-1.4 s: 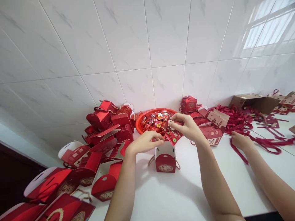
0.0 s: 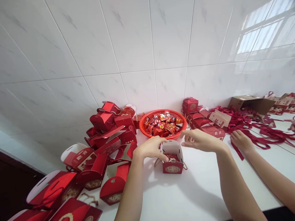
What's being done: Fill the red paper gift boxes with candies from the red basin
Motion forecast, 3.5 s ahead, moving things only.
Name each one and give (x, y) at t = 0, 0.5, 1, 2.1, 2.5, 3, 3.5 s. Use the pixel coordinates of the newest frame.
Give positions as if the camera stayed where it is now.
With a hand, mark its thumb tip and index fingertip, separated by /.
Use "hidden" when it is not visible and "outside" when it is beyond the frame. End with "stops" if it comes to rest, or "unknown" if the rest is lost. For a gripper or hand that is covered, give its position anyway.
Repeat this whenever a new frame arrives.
red gift box with tan rope handles: (172, 160) (173, 162) (173, 161) (176, 161) (176, 161) (175, 162) (179, 156)
left hand: (167, 161)/(168, 143) (176, 155)/(177, 145) (171, 161)/(172, 153) (166, 157)/(176, 147) (165, 158)/(175, 147) (167, 144)/(173, 134) (184, 138)/(184, 129)
right hand: (181, 144)/(181, 144) (177, 164)/(175, 158) (177, 154)/(177, 143) (188, 145)/(189, 146) (181, 147)/(183, 148) (180, 146)/(184, 150) (175, 140)/(178, 143)

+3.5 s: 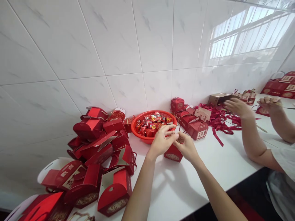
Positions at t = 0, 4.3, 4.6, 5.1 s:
red gift box with tan rope handles: (174, 152) (185, 109) stops
red gift box with dark red rope handles: (124, 160) (124, 160) (128, 162) (147, 155)
right hand: (170, 138)/(172, 140) (144, 148)/(142, 152) (151, 152)/(144, 148) (155, 159)/(153, 159)

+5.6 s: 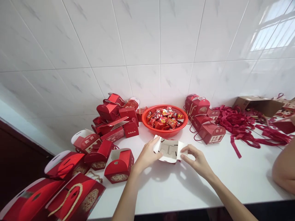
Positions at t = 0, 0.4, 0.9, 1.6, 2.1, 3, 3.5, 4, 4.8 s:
left hand: (160, 153)/(161, 136) (170, 161)/(163, 138) (164, 151)/(160, 139) (162, 129)/(164, 126) (169, 131)/(172, 122) (164, 117)/(164, 112) (120, 122)/(120, 124) (171, 121)/(170, 121) (164, 110)/(170, 113)
right hand: (181, 154)/(181, 153) (179, 153)/(171, 138) (179, 147)/(175, 138) (182, 123)/(180, 122) (173, 114)/(172, 114) (171, 125)/(171, 123) (173, 114)/(179, 117) (174, 115)/(176, 114) (211, 127)/(215, 122)

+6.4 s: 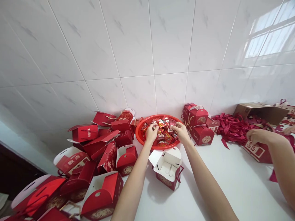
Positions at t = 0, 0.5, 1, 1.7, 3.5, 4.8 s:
handful of red wrapped candies: (171, 128) (173, 128) (179, 122) (182, 119) (176, 126) (171, 127)
left hand: (159, 125)/(159, 124) (169, 133)/(170, 134) (175, 141)/(175, 139) (170, 143)/(172, 142) unknown
right hand: (170, 127)/(174, 127) (171, 125)/(175, 125) (179, 119)/(183, 116) (180, 119)/(183, 119) (174, 126)/(177, 126) (171, 126)/(173, 126)

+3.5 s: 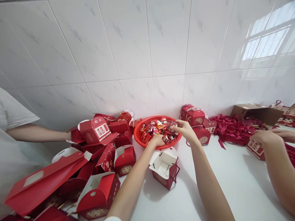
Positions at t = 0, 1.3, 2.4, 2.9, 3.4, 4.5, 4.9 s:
handful of red wrapped candies: (172, 126) (168, 127) (180, 120) (180, 121) (180, 122) (164, 148) (163, 158)
right hand: (170, 127)/(173, 127) (168, 127)/(170, 127) (184, 116)/(186, 117) (183, 117)/(186, 117) (183, 117)/(185, 117) (163, 142)/(164, 144) (159, 149)/(159, 152)

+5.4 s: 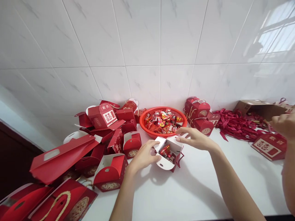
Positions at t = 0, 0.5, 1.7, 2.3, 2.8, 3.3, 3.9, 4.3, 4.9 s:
red gift box with dark red rope handles: (168, 155) (171, 156) (172, 159) (173, 161) (182, 163) (200, 132) (204, 115) stops
left hand: (159, 157)/(161, 143) (168, 165)/(165, 143) (168, 155)/(167, 145) (171, 144)/(172, 139) (189, 160)/(191, 145) (184, 160)/(187, 158) (184, 174)/(192, 175) (183, 177)/(193, 178) (184, 178)/(193, 180)
right hand: (176, 139)/(175, 137) (177, 153)/(174, 148) (183, 151)/(186, 162) (179, 150)/(179, 151) (180, 149)/(178, 152) (213, 113)/(209, 118) (208, 103)/(206, 107) (199, 110)/(213, 104) (201, 122)/(218, 111)

